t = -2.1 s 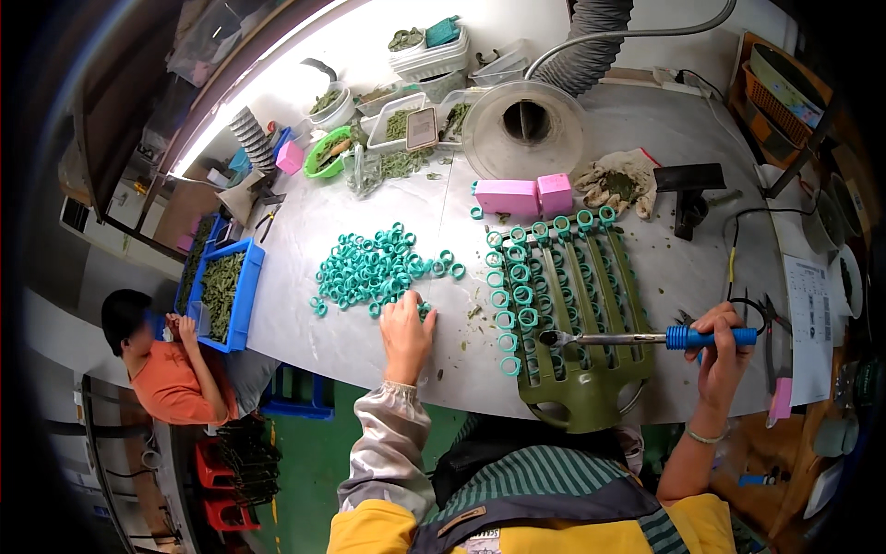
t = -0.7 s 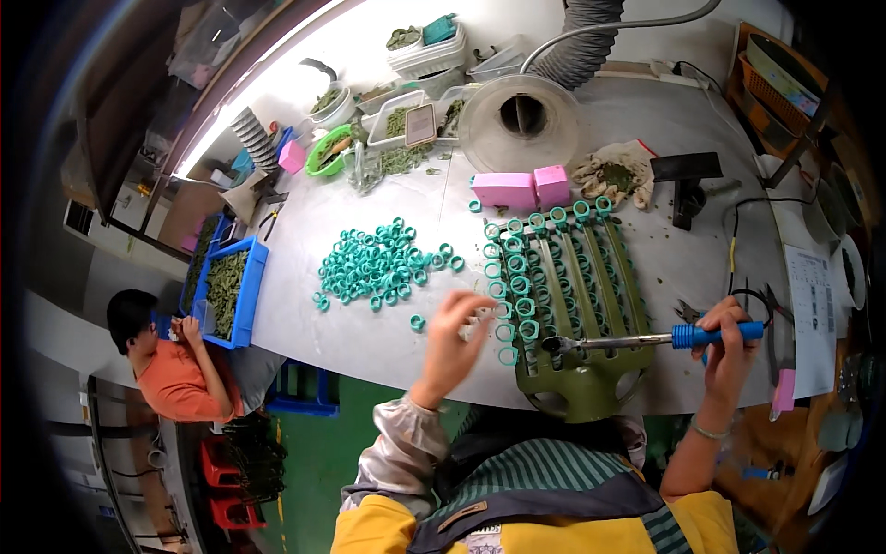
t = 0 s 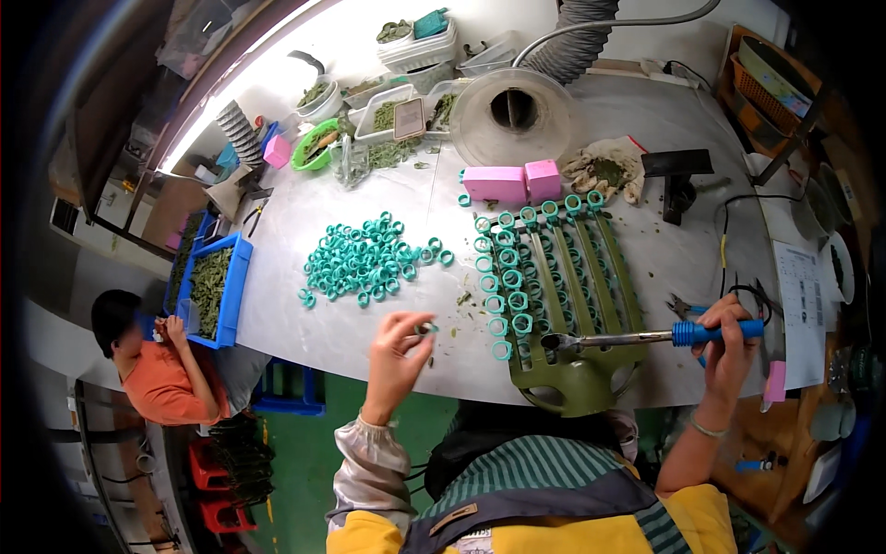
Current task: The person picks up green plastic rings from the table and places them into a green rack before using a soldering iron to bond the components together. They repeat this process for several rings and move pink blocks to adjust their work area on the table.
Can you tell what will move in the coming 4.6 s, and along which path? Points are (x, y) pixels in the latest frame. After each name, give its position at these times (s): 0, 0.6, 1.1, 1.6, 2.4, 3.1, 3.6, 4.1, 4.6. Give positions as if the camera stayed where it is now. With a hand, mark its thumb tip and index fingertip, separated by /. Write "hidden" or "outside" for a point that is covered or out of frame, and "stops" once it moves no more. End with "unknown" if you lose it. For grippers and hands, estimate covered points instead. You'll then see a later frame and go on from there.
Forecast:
blue-handled soldering iron: (655, 337) (638, 338) (674, 327) (673, 311) (633, 269) (642, 274) (645, 280) (632, 279) (647, 291)
green plastic ring: (428, 327) (533, 350) (518, 346) stops
green plastic ring: (446, 258) (446, 258) (446, 258) (447, 258) (507, 239) (527, 233) stops
green plastic ring: (435, 244) (435, 244) (435, 244) (435, 244) (435, 244) (430, 243) (427, 243) (527, 255) (529, 254)
left hand: (433, 339)/(433, 321) (526, 359)/(539, 339) (533, 418)/(541, 399) (446, 267)/(447, 251) (509, 250)/(519, 230) (484, 223)/(484, 212) (435, 250)/(423, 238) (527, 269)/(534, 248) (519, 254)/(523, 236)
right hand: (726, 312)/(712, 323) (698, 312)/(685, 324) (743, 311)/(730, 323) (747, 298)/(733, 310) (695, 269)/(681, 274) (707, 271)/(691, 282) (709, 275)/(694, 284) (693, 277)/(679, 283) (711, 285)/(695, 295)

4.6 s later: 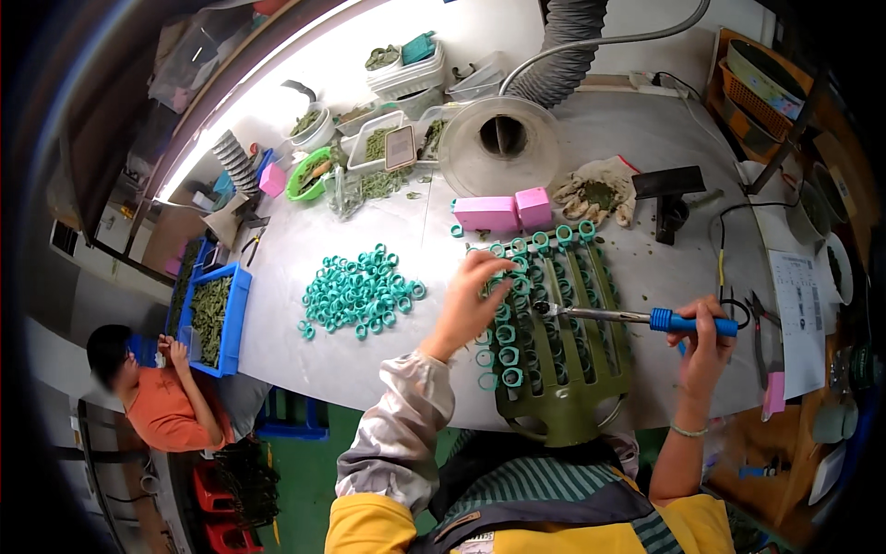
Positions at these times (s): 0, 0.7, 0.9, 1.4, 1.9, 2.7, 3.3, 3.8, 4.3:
blue-handled soldering iron: (637, 317) (637, 324) (636, 325) (642, 328) (639, 329) (640, 339) (644, 341) (640, 343) (647, 354)
green plastic ring: hidden (404, 293) (421, 307) (439, 314) (510, 317) (521, 308) stops
green plastic ring: hidden hidden hidden (414, 294) (414, 294) (421, 285) (513, 333) (528, 332) (528, 329)
left hand: (508, 286)/(512, 267) (403, 294)/(406, 282) (419, 309)/(423, 293) (445, 325)/(451, 299) (507, 330)/(515, 308) (436, 275)/(425, 268) (513, 339)/(520, 319) (529, 342)/(538, 321) (405, 308)/(396, 294)
right hand: (701, 307)/(686, 318) (707, 311)/(691, 324) (706, 311)/(690, 324) (712, 314)/(697, 328) (706, 318)/(690, 327) (710, 321)/(693, 335) (713, 326)/(696, 336) (703, 327)/(687, 338) (715, 332)/(702, 344)

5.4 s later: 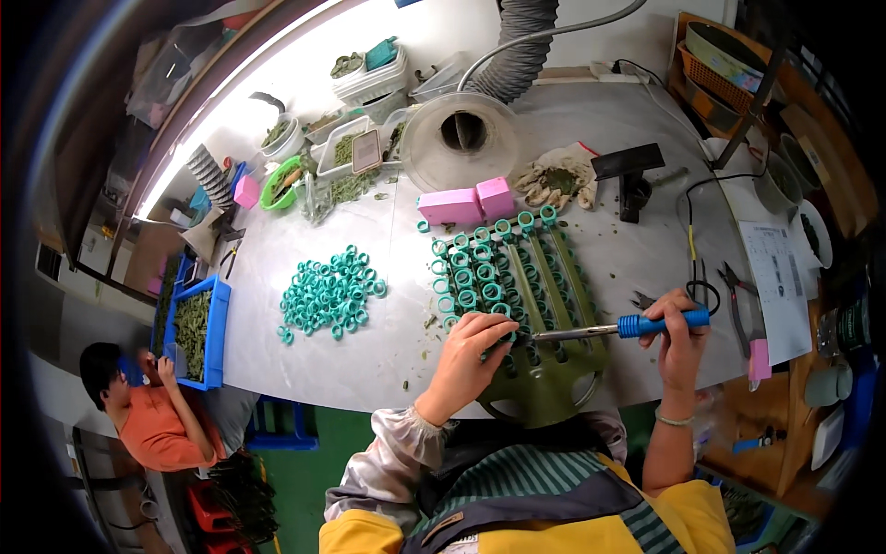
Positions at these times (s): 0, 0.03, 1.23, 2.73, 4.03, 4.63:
blue-handled soldering iron: (606, 330) (607, 329) (632, 340) (651, 308) (626, 269) (628, 283)
green plastic ring: hidden hidden hidden (376, 333) (505, 244) (505, 244)
left hand: (507, 346)/(516, 325) (507, 346)/(516, 325) (505, 369)/(514, 347) (383, 345)/(376, 337) (494, 247)/(494, 230) (381, 341)/(372, 331)
right hand: (673, 305)/(659, 316) (670, 304)/(657, 316) (698, 310)/(686, 322) (728, 286)/(716, 299) (689, 255)/(674, 266) (699, 267)/(683, 280)

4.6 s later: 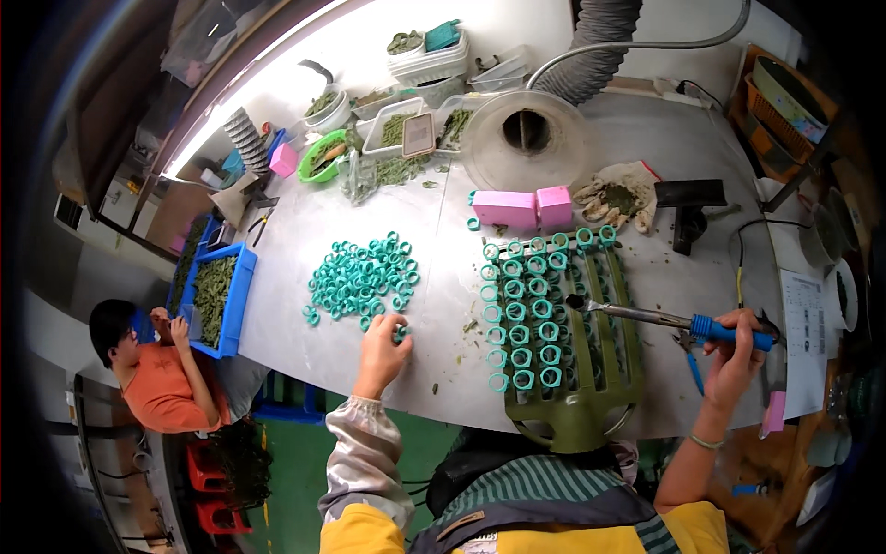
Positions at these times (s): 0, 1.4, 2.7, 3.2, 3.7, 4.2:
blue-handled soldering iron: (676, 320) (674, 327) (683, 338) (682, 342) (685, 345) (671, 343)
green plastic ring: (400, 331) (564, 280) stops
green plastic ring: hidden hidden hidden (426, 299) (506, 326) (562, 325)
left hand: (412, 337)/(403, 325) (418, 279)/(410, 264) (549, 294)/(552, 276) (425, 289)/(415, 298) (513, 334)/(525, 315) (563, 334)/(576, 316)
right hand: (745, 318)/(728, 326) (742, 317)/(727, 329) (747, 328)/(733, 340) (751, 332)/(734, 343) (753, 337)/(736, 349) (732, 335)/(717, 344)

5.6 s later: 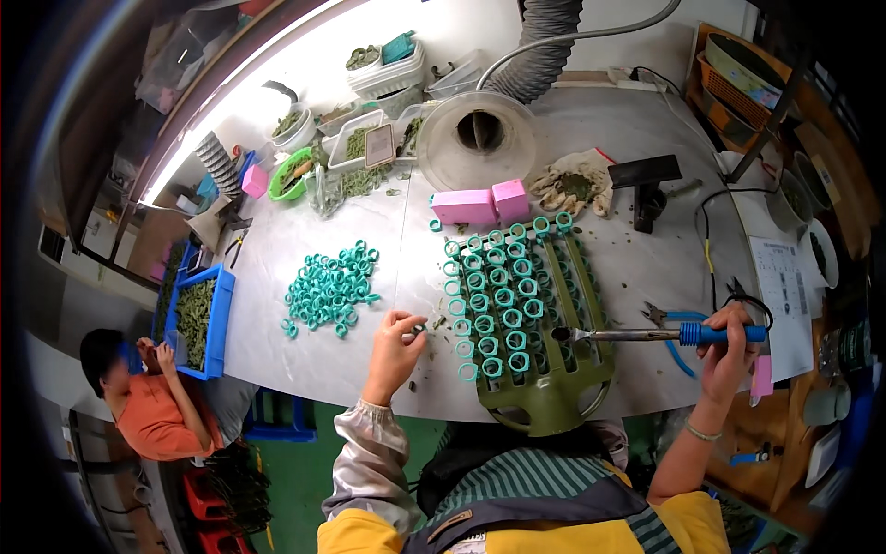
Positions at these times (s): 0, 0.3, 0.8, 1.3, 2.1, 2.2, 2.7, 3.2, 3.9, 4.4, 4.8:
blue-handled soldering iron: (663, 334) (665, 336) (643, 330) (662, 344) (666, 346) (665, 348) (654, 348) (673, 341) (663, 286) (638, 267) (661, 286)
green plastic ring: (415, 330) (416, 327) (544, 331) stops
green plastic ring: (374, 299) (374, 299) (374, 299) (374, 299) (473, 346) (516, 358) (547, 356) stops
green plastic ring: hidden hidden hidden hidden hidden hidden hidden (329, 325) (490, 272) (543, 246) (544, 244)
left hand: (424, 333)/(425, 319) (424, 335)/(422, 312) (538, 342)/(549, 321) (427, 286)/(425, 281) (477, 354)/(485, 329) (517, 367)/(530, 343) (540, 365)/(553, 345) (340, 325)/(331, 320) (495, 282)/(502, 261) (541, 256)/(549, 238) (387, 251)/(382, 237)
right hand: (731, 314)/(719, 330) (733, 318)/(720, 330) (705, 310)/(690, 324) (729, 319)/(720, 334) (735, 325)/(724, 340) (734, 325)/(721, 338) (717, 321)/(705, 335) (743, 314)/(734, 331) (728, 280)/(714, 287) (694, 262)/(681, 269) (729, 277)/(715, 286)

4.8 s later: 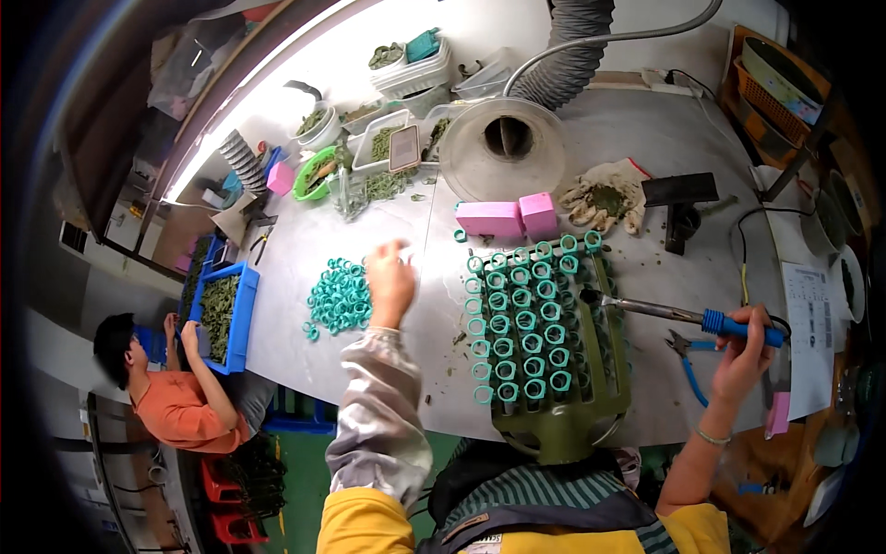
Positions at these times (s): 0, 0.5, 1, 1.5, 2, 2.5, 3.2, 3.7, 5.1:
blue-handled soldering iron: (687, 316) (689, 321) (691, 322) (673, 312) (693, 325) (689, 334) (695, 337) stops
green plastic ring: hidden (388, 269) (398, 277) (572, 286) stops
green plastic ring: hidden hidden hidden hidden hidden (410, 287) (439, 296) (413, 299) (438, 310)
left hand: (409, 259)/(404, 246) (390, 275)/(388, 267) (412, 281)/(411, 266) (566, 294)/(579, 273) (554, 280)/(562, 261) (409, 297)/(415, 279) (430, 297)/(446, 290) (425, 313)/(427, 296) (441, 324)/(442, 299)
right hand: (757, 313)/(742, 321) (764, 320)/(749, 326) (765, 323)/(749, 325) (737, 311)/(720, 318) (761, 323)/(745, 329) (763, 328)/(747, 336) (765, 332)/(749, 337) stops

